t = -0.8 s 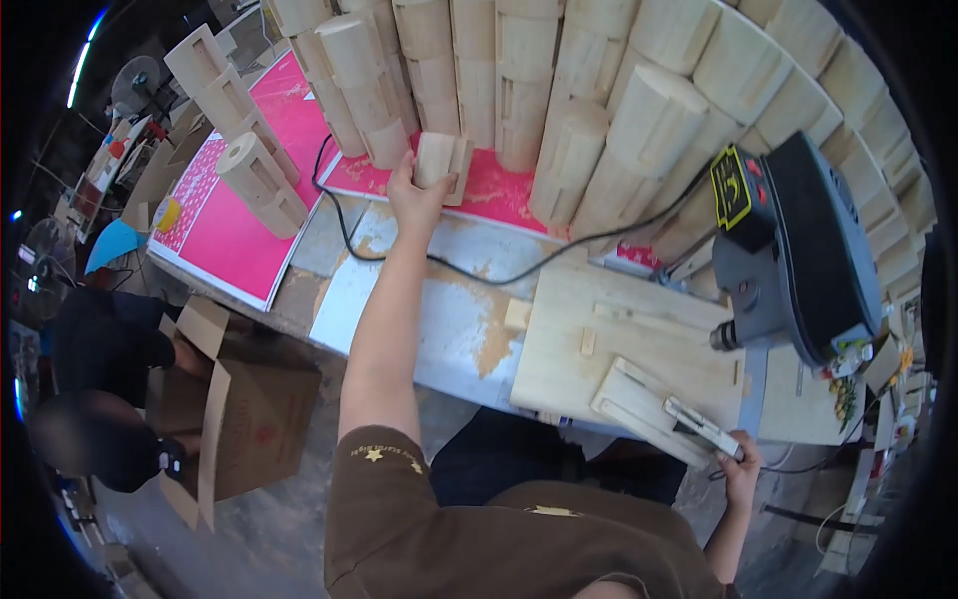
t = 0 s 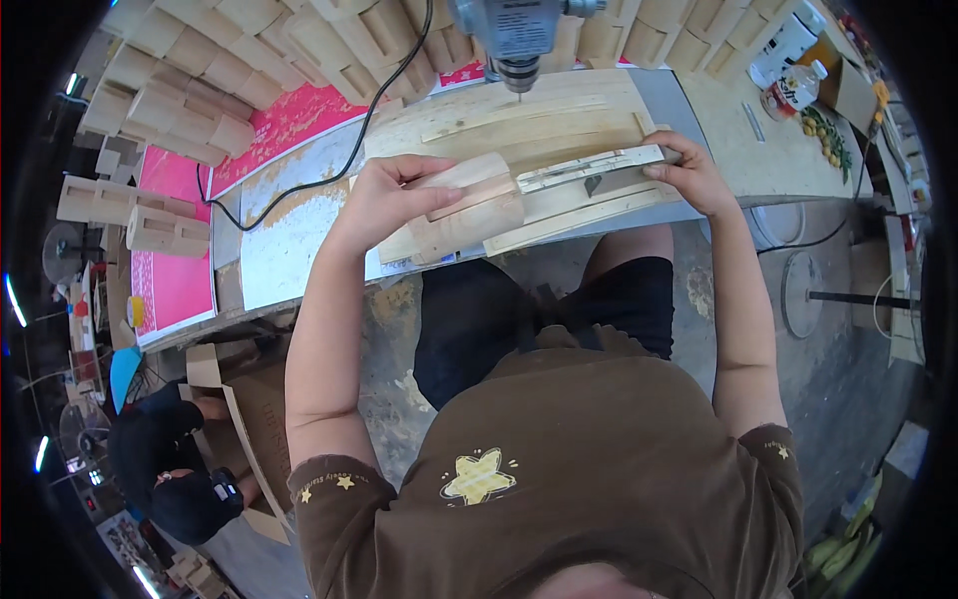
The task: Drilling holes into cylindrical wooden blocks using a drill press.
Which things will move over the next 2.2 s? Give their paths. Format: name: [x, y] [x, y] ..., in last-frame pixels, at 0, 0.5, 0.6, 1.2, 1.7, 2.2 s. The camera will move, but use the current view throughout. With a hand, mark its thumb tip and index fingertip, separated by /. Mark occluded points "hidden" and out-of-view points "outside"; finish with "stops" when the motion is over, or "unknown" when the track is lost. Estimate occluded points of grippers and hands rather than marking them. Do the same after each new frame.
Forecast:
slotted cylindrical wooden block: [473, 199] [508, 191] [508, 191] [513, 132] stops
wooden drilling jig with guide arm: [576, 190] [575, 183] [574, 184] [573, 126] stops
left hand: [450, 194]/[446, 169] [419, 155]/[416, 135] [414, 185]/[407, 166] [505, 196]/[464, 150] [484, 187]/[463, 151] [486, 187]/[468, 152]
right hand: [645, 172]/[636, 147] [606, 178]/[606, 144] [603, 183]/[612, 144] [595, 130]/[609, 91] [585, 125]/[601, 79] outside

